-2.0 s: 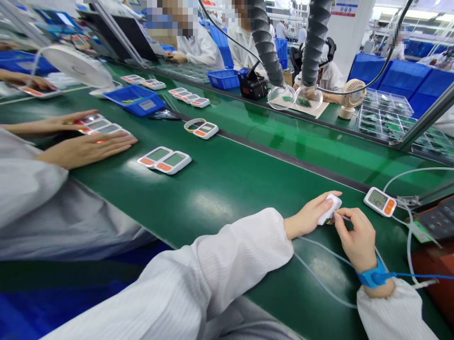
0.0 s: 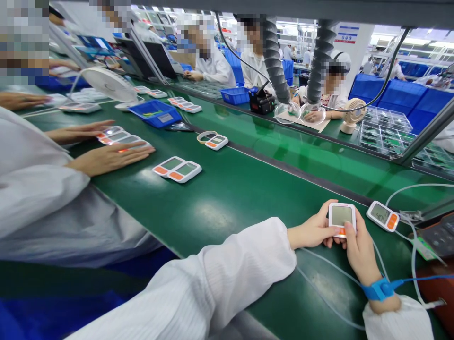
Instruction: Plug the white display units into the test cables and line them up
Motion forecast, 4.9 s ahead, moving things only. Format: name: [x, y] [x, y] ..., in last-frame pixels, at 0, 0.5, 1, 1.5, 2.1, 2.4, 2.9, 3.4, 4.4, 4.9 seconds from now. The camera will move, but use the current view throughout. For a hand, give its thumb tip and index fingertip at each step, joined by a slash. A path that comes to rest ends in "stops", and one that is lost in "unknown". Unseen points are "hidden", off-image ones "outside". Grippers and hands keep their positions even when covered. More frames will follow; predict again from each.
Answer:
white display unit with orange buttons: [342, 219] [341, 219] [342, 220] [342, 220] [342, 220] [342, 220] [341, 219] [350, 216] [343, 207] [343, 207]
white display unit with orange buttons: [185, 171] [185, 171] [185, 171] [185, 171] [185, 171] [185, 171] [185, 171] [185, 171] [194, 169] [294, 188]
translucent test cable: [379, 259] [379, 259] [381, 263] [380, 263] [381, 263] [380, 263] [380, 262] [384, 254] [382, 248] [382, 248]
translucent test cable: [332, 263] [332, 263] [332, 263] [332, 263] [332, 263] [332, 263] [332, 263] [332, 263] [304, 252] [326, 218]
left hand: [346, 232]/[339, 204] [347, 235]/[340, 205] [347, 233]/[340, 205] [345, 233]/[339, 205] [347, 233]/[340, 205] [347, 232]/[340, 206] [346, 233]/[338, 204] [344, 230]/[331, 200] [207, 177]/[194, 170] [298, 191]/[291, 171]
right hand: [346, 222]/[349, 209] [346, 223]/[350, 211] [346, 222]/[349, 210] [345, 222]/[349, 209] [346, 222]/[349, 209] [346, 222]/[349, 209] [345, 222]/[348, 208] [355, 219]/[359, 212] [312, 251]/[314, 255] [336, 231]/[330, 218]

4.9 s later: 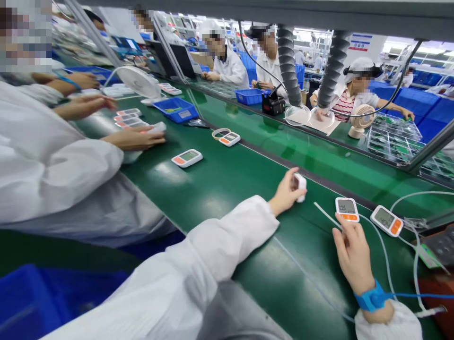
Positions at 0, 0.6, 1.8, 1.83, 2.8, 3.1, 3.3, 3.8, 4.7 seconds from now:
white display unit with orange buttons: [300, 187] [318, 213] [321, 221] [321, 221] [322, 221] [322, 223] [322, 223] [330, 218] [341, 218]
translucent test cable: [330, 217] [337, 220] [333, 227] [333, 227] [334, 230] [335, 231] [335, 231] [368, 243] [374, 243]
left hand: [304, 191]/[298, 171] [337, 213]/[340, 207] [336, 213]/[345, 214] [336, 213]/[345, 214] [338, 217]/[346, 215] [339, 219]/[347, 218] [337, 218]/[345, 219] [344, 226]/[340, 206] [347, 235]/[346, 208]
right hand: [339, 231]/[333, 218] [346, 228]/[340, 223] [336, 230]/[335, 234] [336, 230]/[335, 234] [337, 232]/[337, 236] [336, 233]/[335, 239] [335, 233]/[334, 238] [332, 235]/[346, 213] [349, 228]/[359, 213]

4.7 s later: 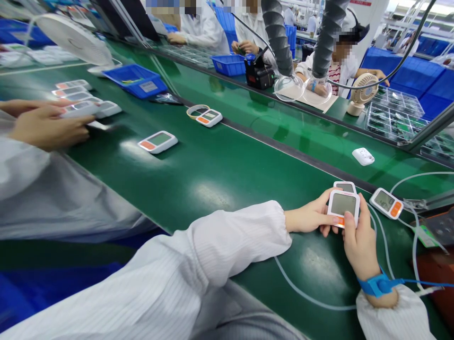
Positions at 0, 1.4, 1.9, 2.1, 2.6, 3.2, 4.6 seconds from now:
white display unit with orange buttons: [343, 208] [343, 208] [343, 208] [343, 208] [341, 209] [373, 213] [368, 222]
translucent test cable: [375, 228] [374, 226] [374, 227] [374, 227] [373, 225] [378, 283] [389, 255]
translucent test cable: [309, 297] [309, 297] [309, 297] [309, 297] [309, 297] [309, 297] [311, 220]
left hand: [347, 222]/[344, 192] [346, 222]/[344, 193] [346, 222]/[344, 193] [347, 222]/[345, 193] [344, 219]/[344, 195] [345, 210]/[347, 197] unknown
right hand: [348, 213]/[358, 197] [347, 214]/[357, 197] [347, 214]/[358, 197] [347, 214]/[358, 197] [345, 214]/[356, 197] [373, 217]/[379, 204] [321, 226]/[308, 213]

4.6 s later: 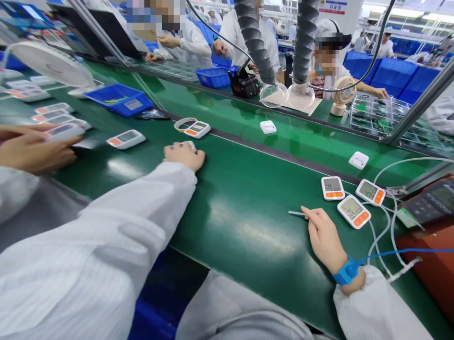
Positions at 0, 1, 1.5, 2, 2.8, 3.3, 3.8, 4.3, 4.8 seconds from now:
white display unit with orange buttons: hidden [296, 197] [295, 199] [294, 199] [296, 201] [297, 201] [296, 203] [294, 198] [309, 200]
translucent test cable: [298, 213] [314, 204] [314, 207] [313, 207] [312, 208] [312, 208] [311, 210] [315, 202] [327, 259]
right hand: [312, 220]/[299, 209] [322, 209]/[321, 210] [322, 210]/[321, 215] [320, 212]/[319, 217] [319, 213]/[318, 218] [320, 213]/[319, 218] [319, 215]/[317, 219] [319, 216]/[324, 206] [330, 208]/[326, 201]

